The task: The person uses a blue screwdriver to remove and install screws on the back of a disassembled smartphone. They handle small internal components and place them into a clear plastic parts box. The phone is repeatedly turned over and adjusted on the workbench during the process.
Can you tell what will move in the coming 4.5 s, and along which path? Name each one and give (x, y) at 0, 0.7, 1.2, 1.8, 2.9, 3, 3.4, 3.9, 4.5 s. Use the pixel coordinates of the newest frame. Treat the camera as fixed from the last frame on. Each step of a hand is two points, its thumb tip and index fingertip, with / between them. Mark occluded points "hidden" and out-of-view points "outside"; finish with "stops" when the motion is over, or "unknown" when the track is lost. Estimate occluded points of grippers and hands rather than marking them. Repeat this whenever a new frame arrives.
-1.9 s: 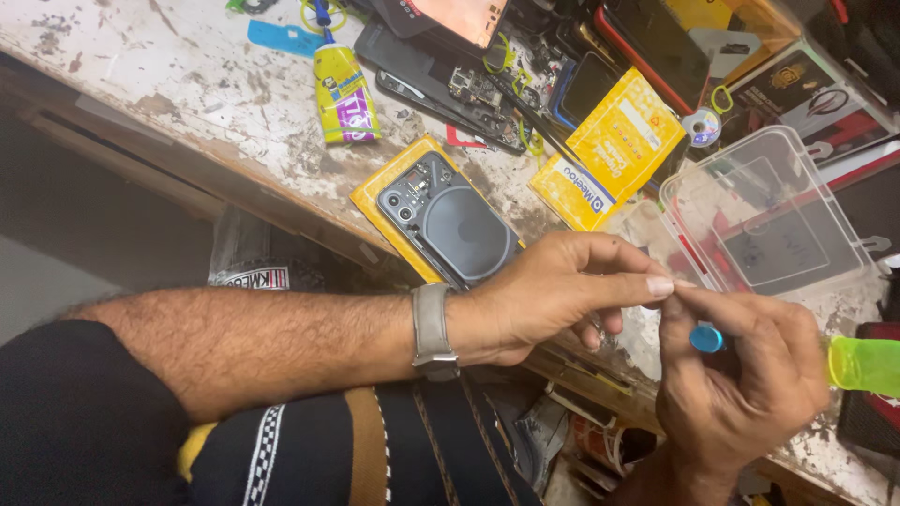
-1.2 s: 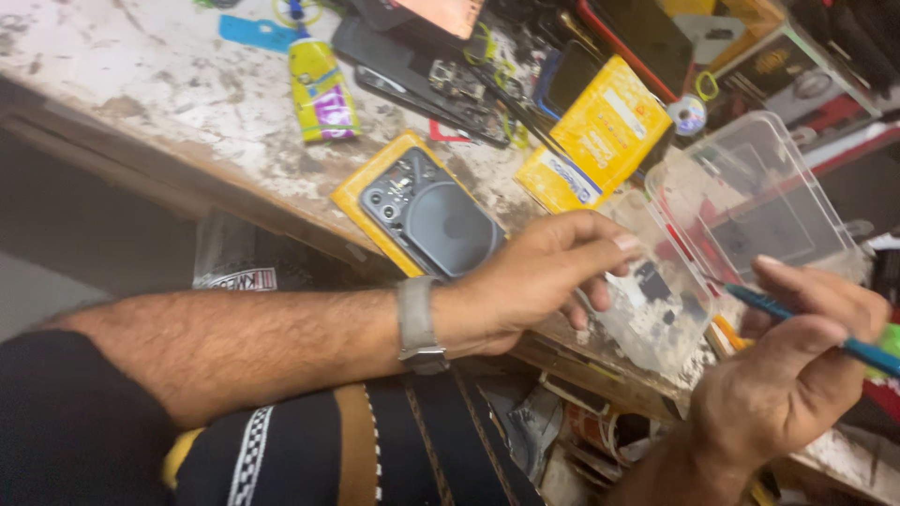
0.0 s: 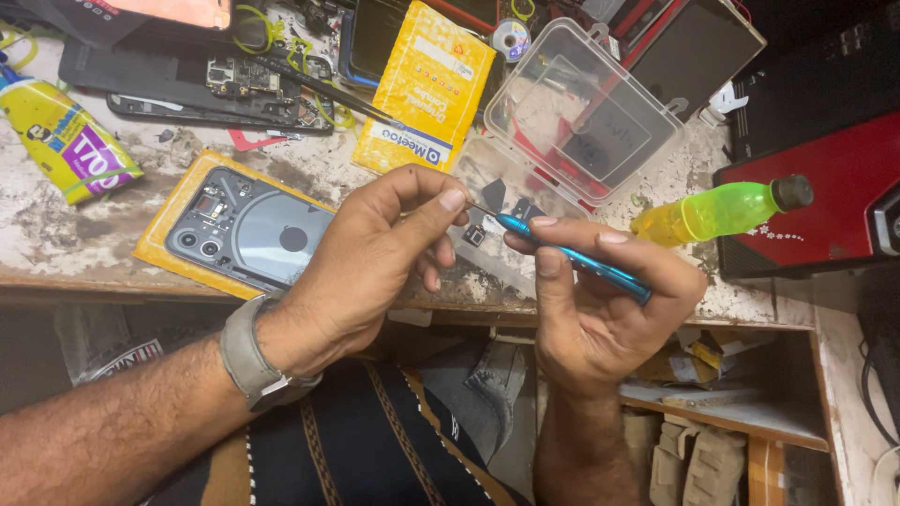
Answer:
blue screwdriver: (562, 253) (565, 251) (568, 243) (442, 284) (357, 292) (355, 292) (347, 282) (273, 268) (277, 287)
left hand: (454, 201)/(467, 204) (453, 198)/(470, 203) (459, 199)/(472, 203) (300, 282)/(320, 274) (140, 314)/(144, 277) (140, 313)/(149, 279) (147, 312)/(153, 274) (150, 316)/(156, 279) (130, 314)/(122, 285)
right hand: (547, 249)/(615, 242) (549, 245)/(609, 248) (556, 238)/(612, 238) (360, 265)/(365, 247) (316, 269)/(311, 262) (314, 269)/(308, 262) (296, 270)/(290, 257) (239, 280)/(214, 264) (239, 281)/(218, 269)

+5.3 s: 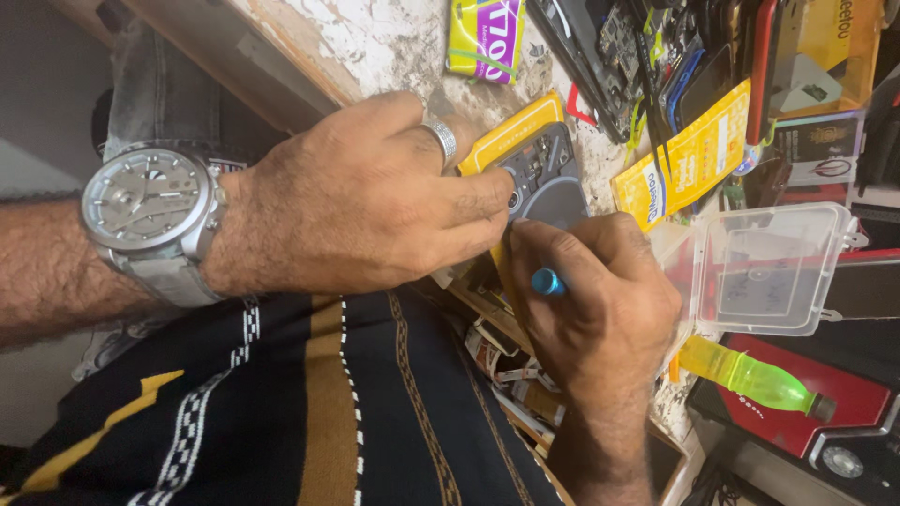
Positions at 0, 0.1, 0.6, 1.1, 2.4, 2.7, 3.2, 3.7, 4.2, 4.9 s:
blue screwdriver: (548, 281) (544, 278) (570, 245) (737, 294) (639, 283) (610, 265) (593, 261) (585, 259) (655, 325) (724, 391)
left hand: (464, 221)/(463, 200) (467, 223)/(460, 200) (459, 225)/(482, 197) (455, 223)/(485, 198) (468, 229)/(504, 202) (463, 228)/(502, 202) (470, 225)/(505, 200) (467, 226)/(501, 202) (468, 232)/(504, 205) (514, 249)/(477, 213)
right hand: (510, 245)/(528, 226) (504, 246)/(524, 229) (521, 246)/(533, 227) (673, 275)/(646, 272) (600, 295)/(696, 278) (609, 296)/(636, 263) (600, 300)/(638, 276) (595, 304)/(624, 278) (593, 296)/(609, 255) (731, 408)/(749, 420)

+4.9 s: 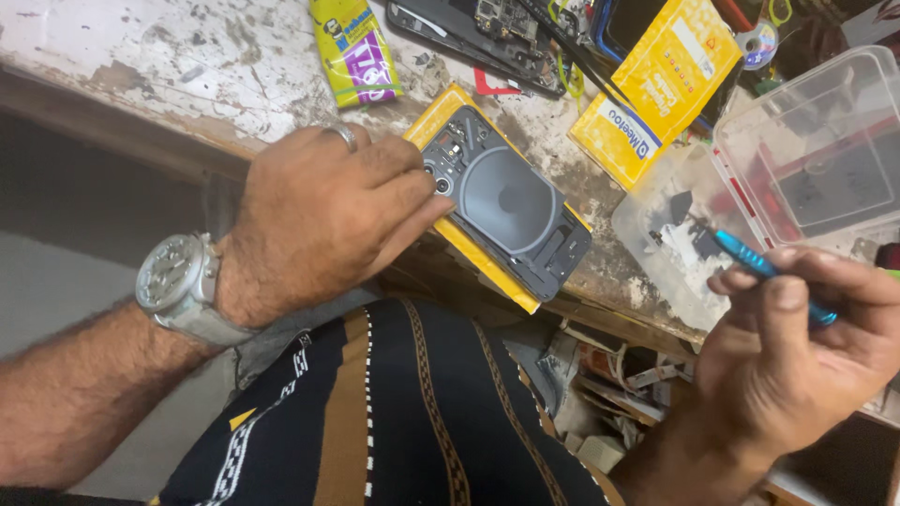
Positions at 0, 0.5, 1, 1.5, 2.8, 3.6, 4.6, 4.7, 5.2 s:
blue screwdriver: (764, 268) (718, 287) (701, 295) (706, 297) outside (865, 298) (887, 290) (881, 296) (860, 344)
clear plastic parts box: (752, 194) (752, 194) (752, 194) (752, 194) (752, 194) (749, 251) (815, 278) stops
left hand: (444, 216)/(403, 201) (448, 202)/(427, 188) (452, 204)/(431, 190) (466, 204)/(452, 186) (489, 213)/(514, 171) (711, 383)/(814, 306) (693, 379)/(799, 300) (691, 377)/(798, 299) (689, 378)/(791, 297)
right hand: (778, 282)/(808, 288) (728, 303)/(757, 301) (707, 307)/(736, 302) (707, 305)/(737, 298) outside (849, 280)/(884, 243) outside (891, 306)/(899, 264) outside

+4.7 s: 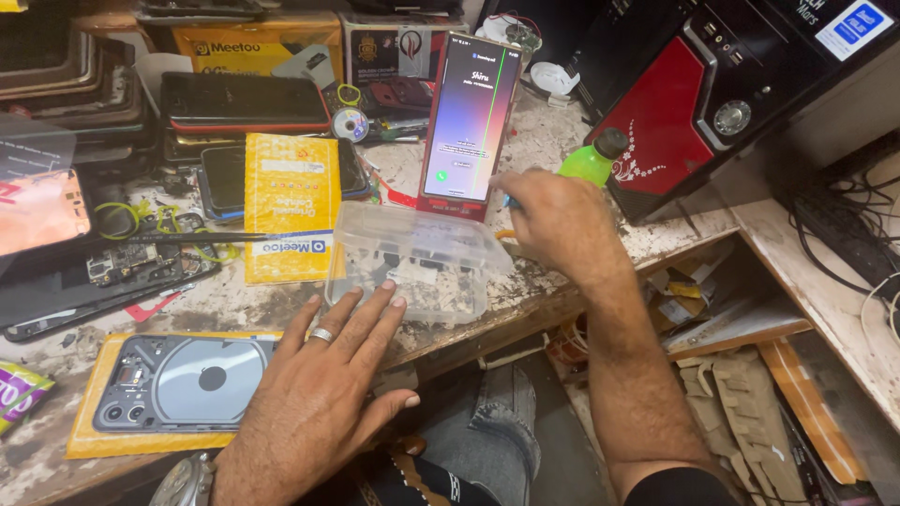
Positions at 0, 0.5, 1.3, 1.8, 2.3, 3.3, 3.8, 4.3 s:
blue screwdriver: (510, 202) (518, 246) (534, 339) (470, 294) (453, 245) (470, 267) (491, 245) (483, 248)
clear plastic parts box: (416, 261) (416, 261) (416, 261) (396, 256) (413, 246) (421, 241) stops
black phone component with gold lines: (429, 259) (429, 259) (429, 259) (429, 259) (429, 259) (442, 265) (457, 265) (451, 269)
left hand: (412, 397)/(400, 293) (412, 399)/(394, 297) (281, 457)/(227, 378) (307, 454)/(269, 378) (390, 419)/(366, 321) (257, 436)/(227, 388) unknown
right hand: (518, 204)/(496, 179) (486, 191)/(452, 158) (511, 331)/(488, 306) (451, 287)/(435, 224) (446, 253)/(417, 226) (448, 282)/(453, 263) (467, 255)/(470, 249) (463, 261)/(460, 252)

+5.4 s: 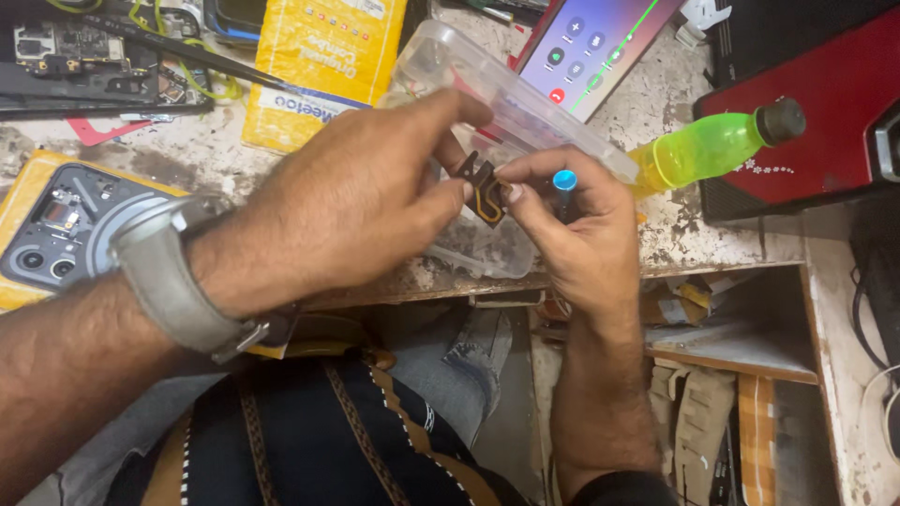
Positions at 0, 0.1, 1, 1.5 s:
blue screwdriver: (564, 187) (563, 185) (580, 244) (648, 344)
black phone component with gold lines: (484, 191) (484, 189) (484, 196) (513, 211)
left hand: (465, 188)/(476, 105) (463, 177)/(472, 108) (455, 175)/(464, 150) (387, 188)/(390, 183)
right hand: (510, 189)/(510, 171) (510, 189)/(508, 174) (554, 227)/(566, 217) (595, 308)/(618, 304)

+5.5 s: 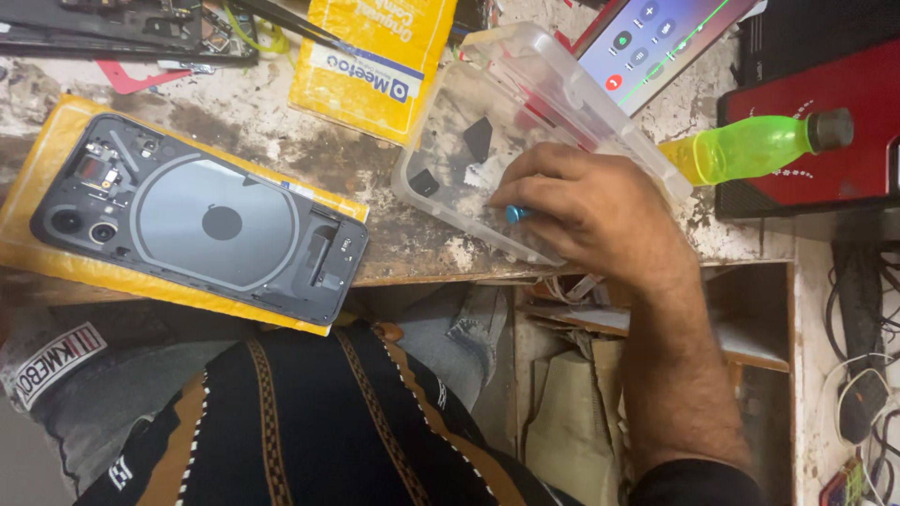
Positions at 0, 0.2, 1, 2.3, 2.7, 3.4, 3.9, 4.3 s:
blue screwdriver: (517, 214) (497, 214) (459, 172) (485, 159) (131, 168) (88, 192) (110, 161) (228, 198)
right hand: (513, 224)/(499, 204) (506, 227)/(493, 210) (463, 188)/(461, 165) (473, 155)/(474, 136) (160, 162)/(47, 152) (73, 184)/(1, 169) (106, 134)/(16, 131) (238, 151)/(153, 117)

